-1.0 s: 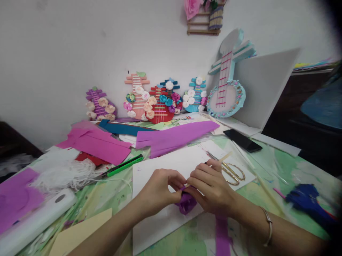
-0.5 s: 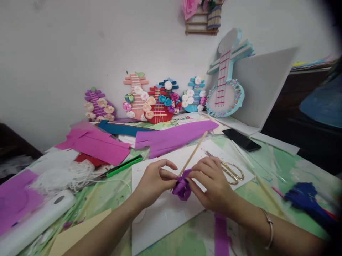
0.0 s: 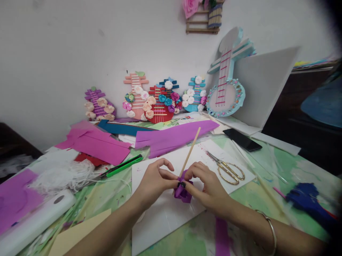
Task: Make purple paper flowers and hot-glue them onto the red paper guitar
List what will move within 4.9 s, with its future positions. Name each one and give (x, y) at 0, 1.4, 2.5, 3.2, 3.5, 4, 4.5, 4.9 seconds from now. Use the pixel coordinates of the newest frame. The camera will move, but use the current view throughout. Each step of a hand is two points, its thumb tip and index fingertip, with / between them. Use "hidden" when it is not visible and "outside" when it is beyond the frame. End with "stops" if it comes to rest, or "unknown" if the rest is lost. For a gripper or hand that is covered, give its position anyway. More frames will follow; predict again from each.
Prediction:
purple paper flower: (183, 190) (182, 185) (186, 195) (190, 202) (190, 200) (187, 199) (190, 191) (206, 185)
thin wooden stick: (190, 152) (181, 150) (184, 154) (199, 159) (200, 159) (196, 157) (197, 155) (201, 146)
left hand: (182, 184)/(172, 171) (178, 184)/(167, 170) (182, 194)/(171, 176) (189, 199)/(178, 186) (187, 194)/(180, 187) (186, 193)/(177, 182) (189, 185)/(178, 174) (205, 179)/(193, 173)
right hand: (185, 182)/(187, 185) (186, 177)/(186, 178) (188, 177)/(183, 168) (191, 174)/(191, 175) (192, 173)/(192, 174) (190, 170)/(187, 170) (191, 166)/(189, 166) (198, 157)/(197, 162)

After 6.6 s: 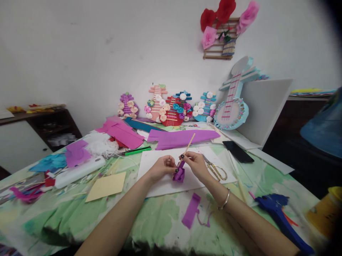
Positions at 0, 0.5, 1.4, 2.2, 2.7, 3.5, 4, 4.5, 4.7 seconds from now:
purple paper flower: (180, 174) (179, 173) (179, 174) (179, 174) (178, 176) (173, 170) (172, 172) (174, 171) (173, 169)
thin wooden stick: (187, 149) (186, 150) (186, 151) (188, 150) (200, 145) (181, 151) (180, 155) stops
left hand: (180, 171)/(174, 164) (180, 171)/(174, 165) (179, 173)/(174, 166) (181, 171)/(175, 167) (180, 174)/(176, 168) (171, 167)/(173, 160) (176, 164)/(176, 162) (177, 167)/(173, 162) (174, 166)/(171, 161)
right hand: (182, 155)/(180, 159) (183, 154)/(181, 157) (184, 153)/(182, 156) (185, 152)/(183, 155) (202, 141)/(203, 146) (179, 161)/(177, 157) (178, 164)/(178, 163) (181, 164)/(177, 160) (180, 168)/(176, 162)

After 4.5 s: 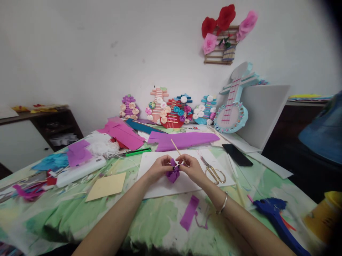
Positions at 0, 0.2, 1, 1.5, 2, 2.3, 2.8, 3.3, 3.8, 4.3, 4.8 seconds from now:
thin wooden stick: (181, 156) (178, 157) (183, 165) (183, 165) (184, 163) (184, 161) (184, 160) (184, 156) (184, 154) (181, 164) (181, 162)
left hand: (176, 169)/(173, 164) (173, 168)/(170, 163) (178, 168)/(174, 164) (179, 170)/(175, 166) (178, 168)/(176, 165) (179, 168)/(175, 166) (179, 168)/(175, 166) (179, 166)/(175, 165) (178, 166)/(175, 166) (174, 166)/(175, 162) (174, 159)/(175, 163)
right hand: (181, 166)/(177, 162) (179, 170)/(176, 164) (179, 167)/(178, 164) (179, 165)/(178, 163) (179, 163)/(179, 160) (180, 166)/(179, 158) (182, 167)/(179, 157) (182, 168)/(179, 157) (186, 164)/(180, 158) (185, 164)/(185, 163) (186, 161)/(186, 163)

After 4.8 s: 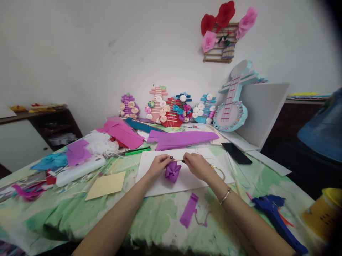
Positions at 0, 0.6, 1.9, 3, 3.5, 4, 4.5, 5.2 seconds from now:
purple paper flower: (172, 172) (172, 173) (175, 169) (176, 165) (179, 167) (177, 164) (178, 171) (180, 171)
thin wooden stick: (181, 161) (181, 161) (188, 161) (185, 162) (186, 163) (192, 165) (198, 194) (201, 192)
left hand: (174, 158)/(174, 162) (175, 163)/(174, 161) (179, 165)/(175, 163) (176, 166)/(176, 166) (177, 166)/(180, 165) (174, 163)/(178, 165) (177, 166)/(180, 168) (177, 166)/(181, 169)
right hand: (185, 160)/(185, 162) (184, 160)/(184, 163) (182, 163)/(182, 163) (180, 163)/(182, 164) (183, 162)/(183, 164) (191, 154)/(186, 152) (183, 172)/(178, 165) (183, 163)/(182, 164)

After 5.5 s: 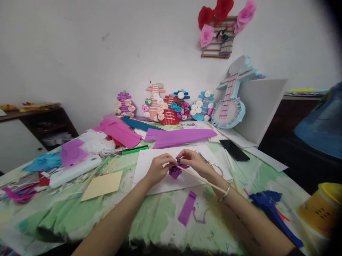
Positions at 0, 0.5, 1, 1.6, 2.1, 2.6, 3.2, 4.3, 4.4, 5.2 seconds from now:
thin wooden stick: (200, 179) (195, 156) (192, 152) (191, 152) (191, 153) (194, 153) stops
left hand: (173, 163)/(178, 165) (174, 163)/(175, 163) (178, 167)/(173, 160) (176, 164)/(172, 158) (175, 161)/(171, 157) (175, 165)/(172, 153) (174, 161)/(173, 153) (175, 162)/(173, 156) stops

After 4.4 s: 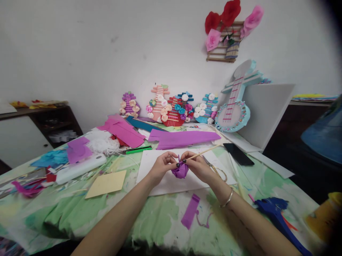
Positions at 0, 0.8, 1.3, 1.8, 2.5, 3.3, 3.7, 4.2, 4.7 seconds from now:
purple paper flower: (180, 169) (180, 171) (178, 170) (175, 170) stops
thin wooden stick: (199, 154) (200, 156) (195, 159) (193, 161) stops
left hand: (180, 164)/(177, 158) (179, 165)/(178, 159) (178, 167)/(176, 160) (173, 167)/(172, 160) (175, 167)/(173, 165) stops
right hand: (184, 162)/(183, 161) (184, 164)/(184, 161) (182, 164)/(182, 162) (180, 166)/(179, 163) (179, 166)/(177, 164) (179, 169)/(178, 165) stops

